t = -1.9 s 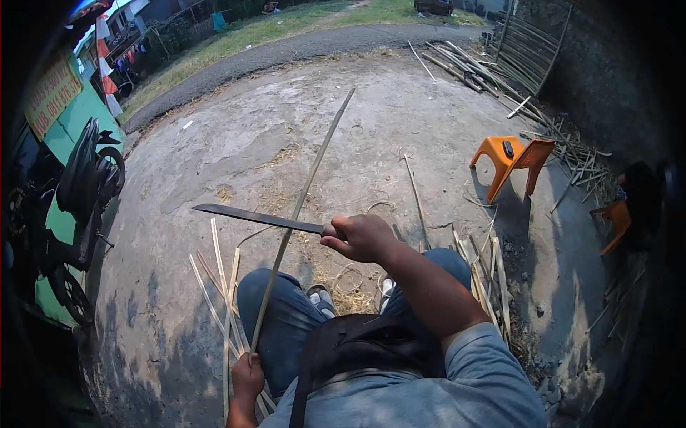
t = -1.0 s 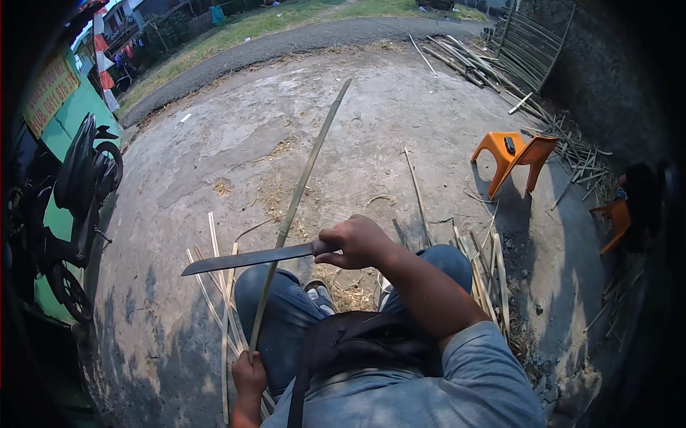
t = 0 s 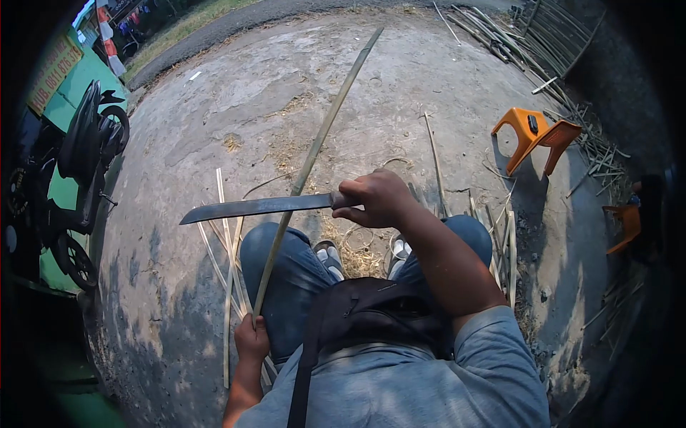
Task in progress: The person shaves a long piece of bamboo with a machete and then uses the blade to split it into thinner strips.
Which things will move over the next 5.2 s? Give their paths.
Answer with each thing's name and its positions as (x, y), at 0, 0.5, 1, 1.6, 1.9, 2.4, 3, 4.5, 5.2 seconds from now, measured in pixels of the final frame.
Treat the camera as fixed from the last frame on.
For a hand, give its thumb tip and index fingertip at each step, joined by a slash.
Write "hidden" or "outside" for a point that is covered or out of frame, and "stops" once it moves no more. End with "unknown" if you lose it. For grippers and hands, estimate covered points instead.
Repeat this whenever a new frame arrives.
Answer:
machete with wooden handle: (271, 204) (269, 206) (267, 190) (267, 208) (266, 188) (267, 180) (265, 184) (265, 221) (261, 208)
long bamboo strip: (308, 166) (305, 166) (304, 161) (301, 160) (295, 163) (295, 165) (293, 163) (295, 159) (290, 157)
right hand: (336, 215)/(353, 198) (335, 216)/(354, 199) (337, 211)/(355, 194) (332, 220)/(349, 201) (335, 203)/(354, 188) (335, 204)/(356, 189) (332, 204)/(354, 190) (329, 226)/(346, 207) (327, 219)/(345, 201)

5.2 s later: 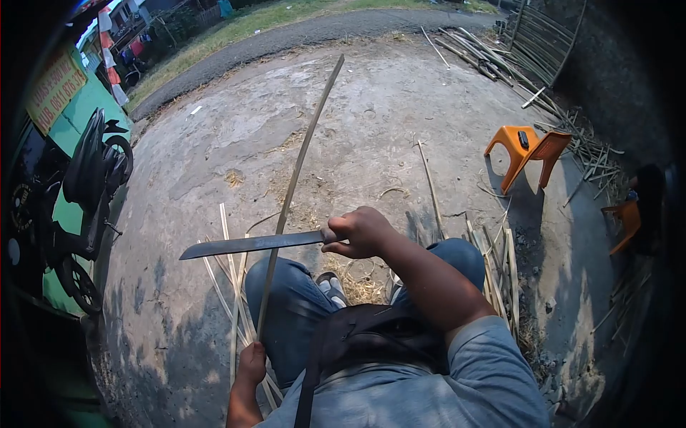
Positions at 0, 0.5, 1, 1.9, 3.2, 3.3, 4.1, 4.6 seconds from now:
machete with wooden handle: (265, 243) (266, 262) (268, 235) (278, 230) (282, 206) (283, 209) (276, 246) (279, 224)
long bamboo strip: (289, 194) (294, 194) (296, 192) (299, 199) (309, 208) (310, 208) (313, 202) (308, 200)
right hand: (326, 251)/(342, 234) (329, 250)/(340, 242) (339, 236)/(347, 233) (346, 226)/(352, 225) (345, 216)/(353, 218) (344, 222)/(354, 223) (342, 234)/(352, 234) (346, 223)/(357, 225)

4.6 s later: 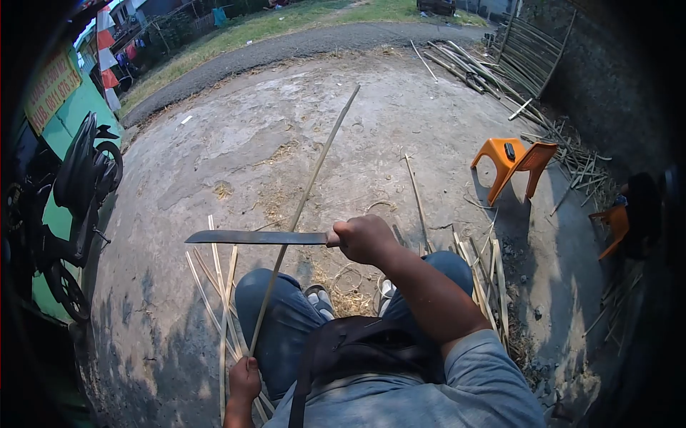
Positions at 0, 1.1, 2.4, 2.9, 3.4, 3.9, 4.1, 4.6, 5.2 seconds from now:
machete with wooden handle: (268, 238) (284, 194) (267, 226) (267, 220) (273, 206) (268, 241) (268, 229) (276, 208) (271, 214)
long bamboo strip: (297, 214) (293, 212) (287, 210) (279, 207) (282, 205) (286, 213) (285, 215) (295, 224) (293, 223)
right hand: (334, 237)/(345, 238) (347, 221)/(351, 221) (335, 239)/(337, 237) (333, 233)/(339, 234) (333, 222)/(341, 226) (335, 239)/(341, 239) (333, 239)/(339, 240) (335, 225)/(344, 227) (334, 231)/(342, 232)

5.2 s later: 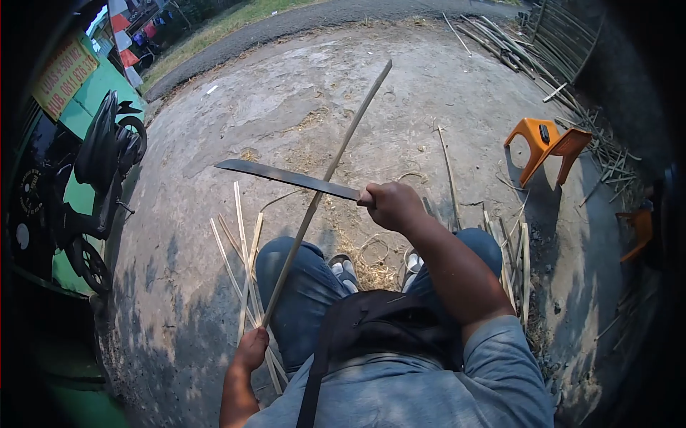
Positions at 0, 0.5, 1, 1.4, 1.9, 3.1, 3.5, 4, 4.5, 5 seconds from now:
machete with wooden handle: (298, 180) (302, 170) (311, 158) (287, 229) (288, 229) (296, 235) (295, 178) (310, 156) (299, 167) (290, 229)
long bamboo strip: (320, 189) (319, 186) (321, 185) (320, 187) (322, 186) (323, 179) (319, 174) (315, 177) (321, 177) (333, 184)
right hand: (364, 200)/(372, 200) (368, 195)/(370, 195) (371, 187)/(374, 189) (358, 218)/(363, 219) (357, 222)/(366, 222) (369, 221)/(373, 221) (366, 198)/(372, 199) (372, 188)/(378, 187) (365, 190)/(371, 190) (362, 222)/(367, 220)

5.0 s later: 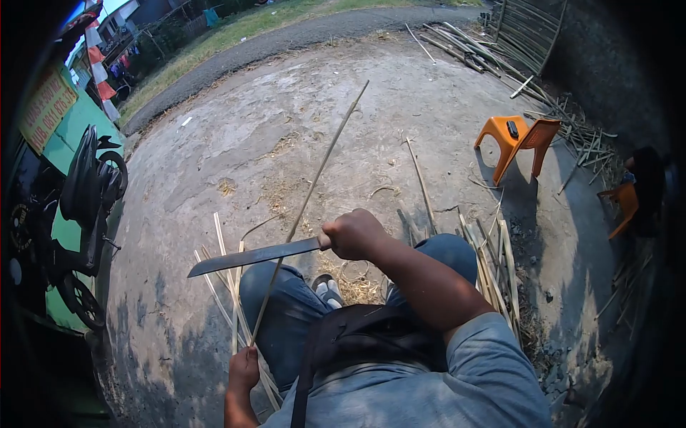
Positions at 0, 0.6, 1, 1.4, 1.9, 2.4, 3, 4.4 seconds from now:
machete with wooden handle: (265, 254) (277, 248) (270, 233) (278, 207) (271, 228) (267, 240) (265, 255) (270, 210)
long bamboo strip: (303, 208) (301, 225) (300, 224) (297, 222) (297, 218) (295, 214) (294, 215) (288, 216)
left hand: (254, 347)/(253, 359) (248, 366)/(253, 383) (246, 360)/(254, 382) (248, 358)/(253, 379) (250, 358)/(255, 378) stops
right hand: (332, 241)/(337, 238) (345, 236)/(346, 233) (338, 235)/(341, 232) (348, 222)/(348, 219) (341, 225)/(346, 223) (335, 235)/(344, 232) (332, 241)/(338, 238) (336, 217)/(343, 219)

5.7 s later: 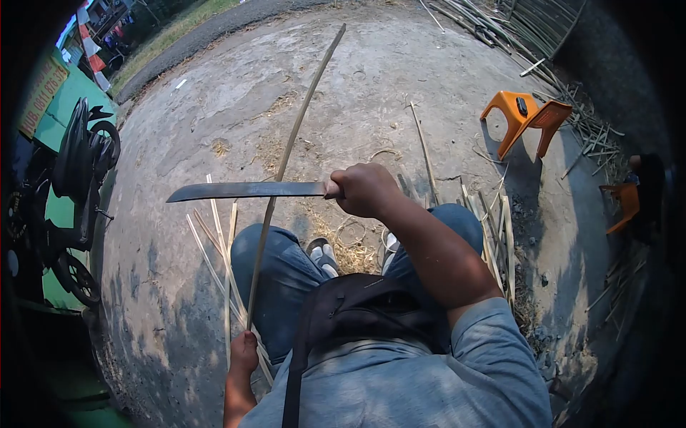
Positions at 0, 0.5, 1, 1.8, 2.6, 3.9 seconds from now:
machete with wooden handle: (259, 189) (260, 170) (269, 157) (262, 198) (268, 158) (279, 128)
right hand: (331, 192)/(344, 190) (336, 183)/(342, 184) (344, 177)/(345, 176) (343, 193)/(344, 190) (342, 170)/(346, 171) (347, 165)/(345, 162)

